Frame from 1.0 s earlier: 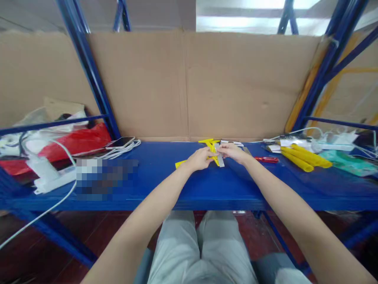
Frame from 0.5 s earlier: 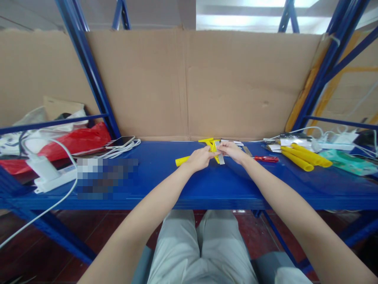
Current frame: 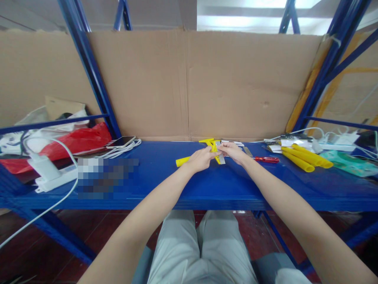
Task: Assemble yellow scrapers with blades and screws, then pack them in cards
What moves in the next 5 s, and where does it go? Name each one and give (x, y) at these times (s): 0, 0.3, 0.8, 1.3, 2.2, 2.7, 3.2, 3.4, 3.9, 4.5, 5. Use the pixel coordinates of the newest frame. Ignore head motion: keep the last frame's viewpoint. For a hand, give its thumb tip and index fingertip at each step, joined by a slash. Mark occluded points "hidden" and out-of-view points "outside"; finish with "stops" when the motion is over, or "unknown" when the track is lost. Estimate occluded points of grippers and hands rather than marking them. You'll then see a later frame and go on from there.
metal scraper blade: (220, 155) (220, 155) (220, 156) (220, 156) (219, 153) (214, 150) (216, 151) stops
yellow plastic clamp plate: hidden hidden hidden hidden hidden hidden (224, 149) (224, 149) (223, 148) (227, 147) (232, 143)
right hand: (214, 147)/(220, 150) (213, 148)/(219, 150) (213, 149)/(218, 150) (212, 146)/(219, 151) (214, 147)/(218, 151) (213, 153)/(216, 155) (232, 146)/(229, 147) (229, 151)/(228, 152) (227, 153)/(228, 153) (234, 149)/(233, 150) (236, 137)/(235, 139)

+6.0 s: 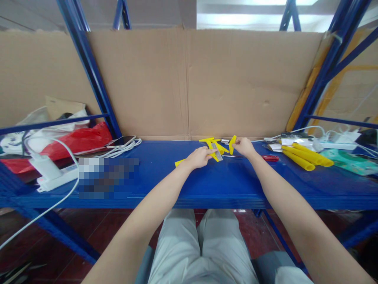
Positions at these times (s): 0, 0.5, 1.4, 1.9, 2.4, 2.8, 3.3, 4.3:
yellow plastic clamp plate: (232, 144) (233, 141) (219, 147) (216, 150) stops
right hand: (234, 145)/(233, 145) (233, 141)/(232, 142) (215, 144)/(223, 147) (215, 147)/(220, 150) (215, 148)/(219, 151) (216, 148)/(218, 151) (216, 148)/(220, 148) (213, 155)/(220, 156)

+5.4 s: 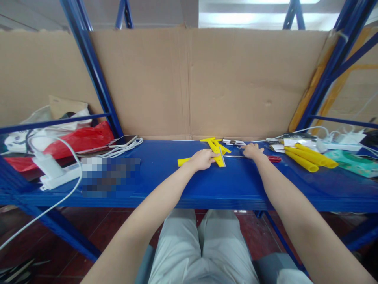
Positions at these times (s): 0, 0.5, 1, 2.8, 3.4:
right hand: (245, 150)/(240, 147) (242, 150)/(239, 150) (233, 150)/(232, 150) (215, 148)/(213, 148) (214, 151)/(213, 150)

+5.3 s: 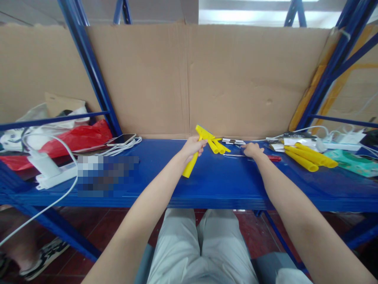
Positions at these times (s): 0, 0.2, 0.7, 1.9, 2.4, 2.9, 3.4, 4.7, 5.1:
yellow scraper handle: (196, 153) (195, 156) (195, 160) stops
yellow plastic clamp plate: (204, 134) (204, 138) (204, 141) (204, 141) (204, 142) (203, 141) stops
left hand: (207, 142)/(205, 142) (207, 146)/(206, 145) (208, 149)/(207, 148) (207, 149)/(207, 148) (208, 151)/(207, 148) (206, 148)/(205, 146) (206, 148)/(206, 145) (206, 149)/(206, 146) (203, 147)/(204, 145)

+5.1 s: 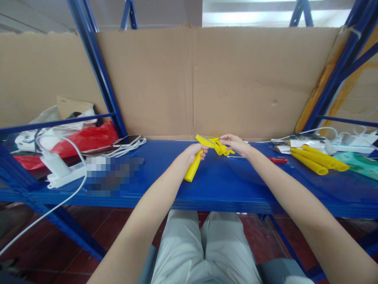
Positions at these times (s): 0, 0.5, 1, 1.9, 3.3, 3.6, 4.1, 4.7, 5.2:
red-handled screwdriver: (263, 159) (262, 160) (260, 159) (240, 154) (240, 154) (238, 154) (236, 155) (234, 153) (234, 153)
left hand: (208, 149)/(208, 146) (206, 151)/(206, 149) (203, 153)/(204, 151) (203, 152)/(202, 151) (204, 154)/(204, 153) (204, 154)/(203, 153) (203, 154)/(202, 153) (202, 153)/(200, 152) (201, 153)/(199, 151)
right hand: (219, 141)/(219, 140) (253, 158)/(256, 156) (262, 164)/(265, 161) (244, 159)/(244, 156) (242, 158)/(243, 157) (240, 158)/(243, 158) (236, 159)/(240, 158) (234, 157)/(239, 159) (234, 156)/(237, 157)

